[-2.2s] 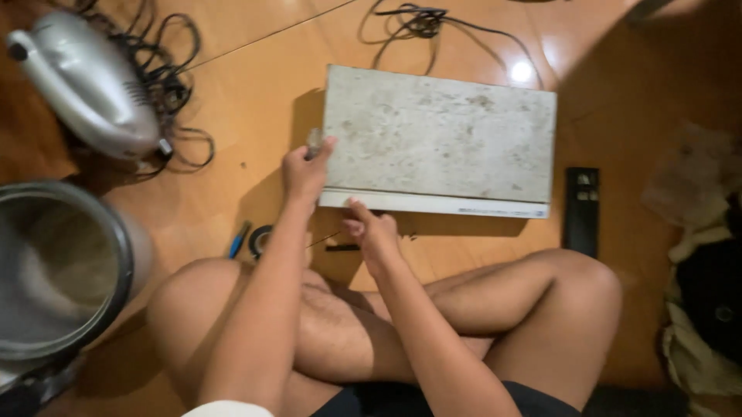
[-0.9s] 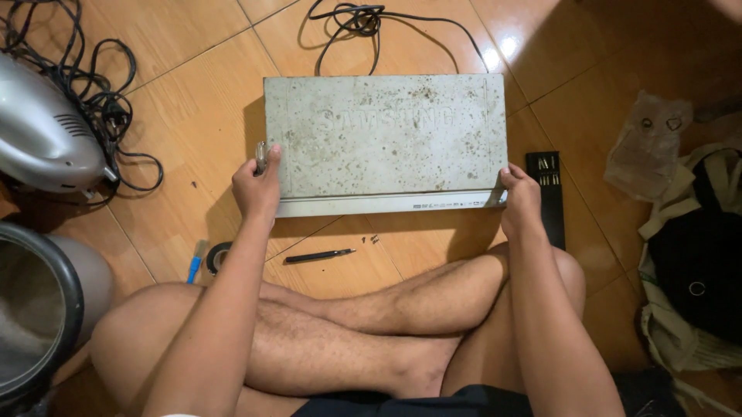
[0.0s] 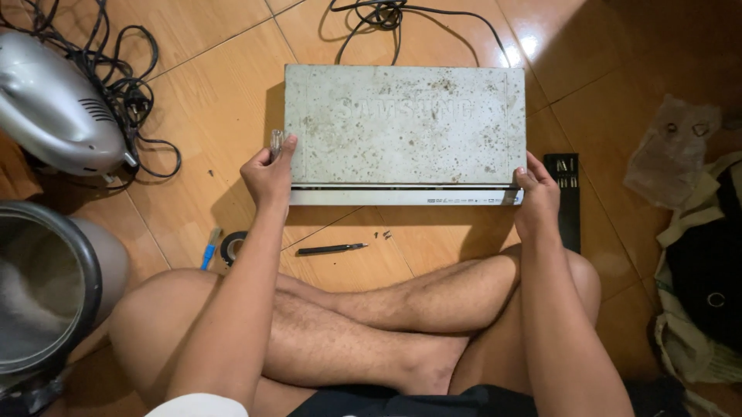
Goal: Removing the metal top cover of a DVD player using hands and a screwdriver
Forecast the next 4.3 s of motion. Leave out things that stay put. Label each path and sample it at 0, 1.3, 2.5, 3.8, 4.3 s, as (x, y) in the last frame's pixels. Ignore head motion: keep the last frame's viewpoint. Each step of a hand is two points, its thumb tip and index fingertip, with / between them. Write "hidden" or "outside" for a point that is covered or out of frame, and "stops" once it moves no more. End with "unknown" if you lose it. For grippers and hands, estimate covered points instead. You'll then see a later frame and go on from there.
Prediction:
silver Samsung DVD player with metal cover: (405, 134) (403, 136) (404, 157) (410, 179) (409, 166)
clear and yellow screwdriver: (275, 151) (273, 105) (276, 84) (229, 130) (253, 97)
left hand: (291, 141)/(283, 169) (296, 96)/(285, 119) (297, 79)/(288, 91) (250, 121)/(265, 116) (272, 87)/(285, 93)
right hand: (520, 168)/(526, 152) (509, 99)/(518, 116) (509, 90)/(524, 115) (534, 159)/(563, 140) (522, 117)/(541, 114)

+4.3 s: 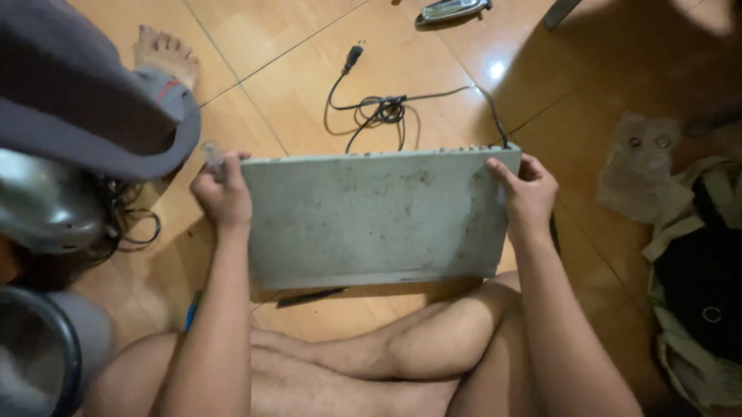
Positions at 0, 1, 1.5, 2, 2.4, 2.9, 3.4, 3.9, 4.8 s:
silver Samsung DVD player with metal cover: (377, 218) (382, 205) (387, 205) (386, 202) (385, 206) (383, 205) (384, 211) (384, 209) (391, 205)
clear and yellow screwdriver: (216, 166) (251, 145) (246, 190) (262, 217) (248, 224) (248, 219) (254, 225) stops
left hand: (234, 154)/(248, 157) (266, 137)/(262, 166) (262, 190)/(257, 207) (277, 216)/(275, 234) (257, 208)/(267, 232) (256, 209)/(264, 234) (265, 212)/(268, 236) (266, 208)/(269, 239) (269, 216)/(263, 233)
right hand: (485, 162)/(504, 156) (472, 147)/(492, 154) (480, 150)/(499, 159) (493, 200)/(509, 224) (501, 204)/(500, 221) (504, 204)/(503, 219) (503, 205)/(505, 224) (506, 205)/(501, 223) (520, 202)/(505, 218)

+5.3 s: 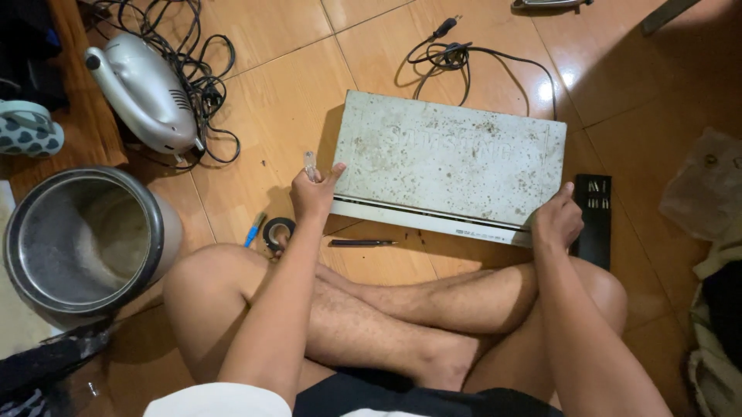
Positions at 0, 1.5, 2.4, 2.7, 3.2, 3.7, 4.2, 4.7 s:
silver Samsung DVD player with metal cover: (449, 167) (440, 169) (441, 170) (440, 169) (439, 170) (433, 159) (439, 159) (428, 156)
clear and yellow screwdriver: (312, 173) (324, 116) (327, 118) (325, 117) (323, 116) (304, 115) (309, 120) (300, 143)
left hand: (341, 167)/(320, 186) (347, 101)/(335, 129) (350, 105)/(337, 128) (352, 106)/(333, 127) (350, 106)/(332, 128) (305, 124)/(298, 119) (312, 121)/(309, 111) (338, 125)/(340, 139)
right hand: (571, 183)/(552, 202) (553, 139)/(555, 166) (549, 133)/(555, 162) (548, 139)/(556, 163) (550, 137)/(557, 169) (437, 118)/(441, 103) (346, 102)/(368, 100) (348, 104)/(366, 102)

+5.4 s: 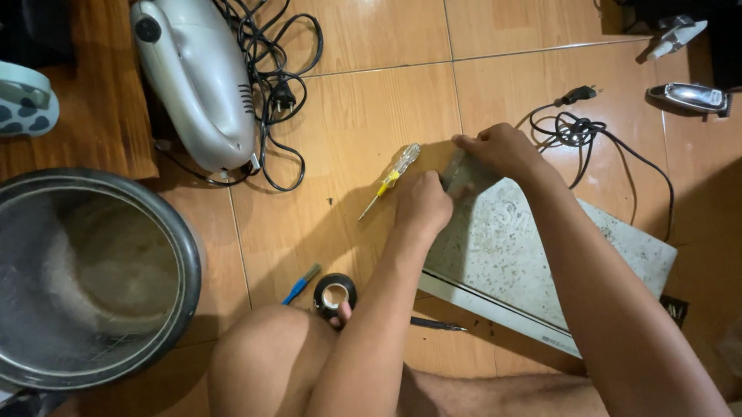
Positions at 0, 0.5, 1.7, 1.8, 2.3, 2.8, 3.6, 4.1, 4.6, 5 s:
silver Samsung DVD player with metal cover: (543, 257) (543, 259) (538, 270) (538, 271) (530, 264) (535, 270) (532, 264) (538, 266) (537, 258) (559, 261)
left hand: (447, 194)/(439, 194) (465, 189)/(442, 192) (458, 178)/(445, 172) (454, 187)/(445, 175) (450, 208)/(426, 216) (448, 210)/(426, 225) (444, 207)/(425, 209) (447, 209)/(430, 212) (466, 220)/(437, 208) (448, 278)/(400, 247)
right hand: (461, 142)/(480, 160) (459, 148)/(484, 166) (588, 180)/(599, 175) (675, 235)/(677, 233) (652, 303)/(637, 307) (681, 310)/(651, 327) (658, 307)/(635, 318) (678, 309)/(650, 321) (667, 304)/(639, 314) (547, 199)/(564, 184)

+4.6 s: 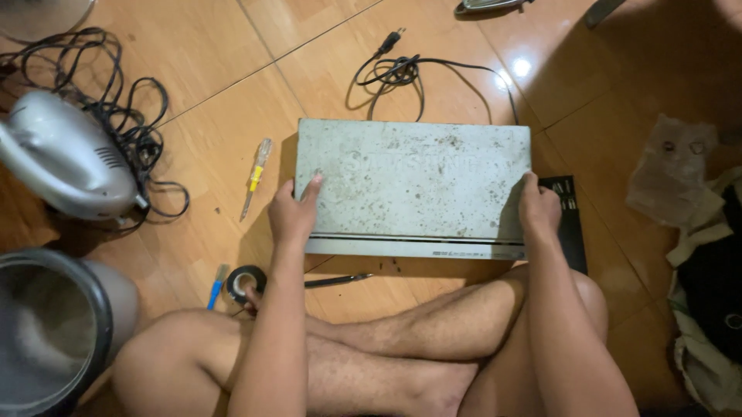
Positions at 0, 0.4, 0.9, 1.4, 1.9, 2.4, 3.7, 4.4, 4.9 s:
silver Samsung DVD player with metal cover: (415, 188) (423, 181) (423, 175) (421, 173) (416, 176) (411, 185) (415, 184) (392, 188) (390, 186)
left hand: (319, 180)/(304, 183) (331, 233)/(293, 227) (332, 222)/(302, 223) (332, 225)/(304, 225) (326, 225)/(299, 226) (331, 224)/(310, 197) (454, 110)/(433, 128) (415, 107)/(398, 127) (406, 107)/(393, 131)
right hand: (528, 175)/(526, 195) (382, 136)/(394, 118) (349, 98)/(364, 109) (349, 95)/(366, 112) (355, 97)/(369, 111) (442, 144)/(443, 141) (521, 198)/(532, 184) (509, 194)/(517, 186) (520, 191)/(511, 196)

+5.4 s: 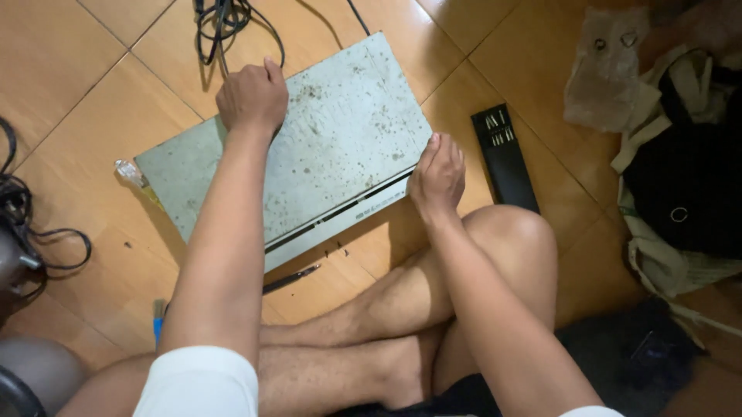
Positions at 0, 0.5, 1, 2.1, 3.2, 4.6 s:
silver Samsung DVD player with metal cover: (290, 160) (293, 167) (295, 180) (301, 184) (284, 188) (280, 168)
left hand: (268, 61)/(265, 93) (273, 76)/(270, 106) (281, 89)/(280, 112) (170, 141)/(172, 136) (143, 239)/(158, 251) (150, 226)/(150, 222)
right hand: (434, 141)/(430, 144) (429, 126)/(426, 156) (401, 138)/(427, 152) (407, 140)/(414, 147) (409, 146)/(410, 150) (402, 148)/(407, 136)

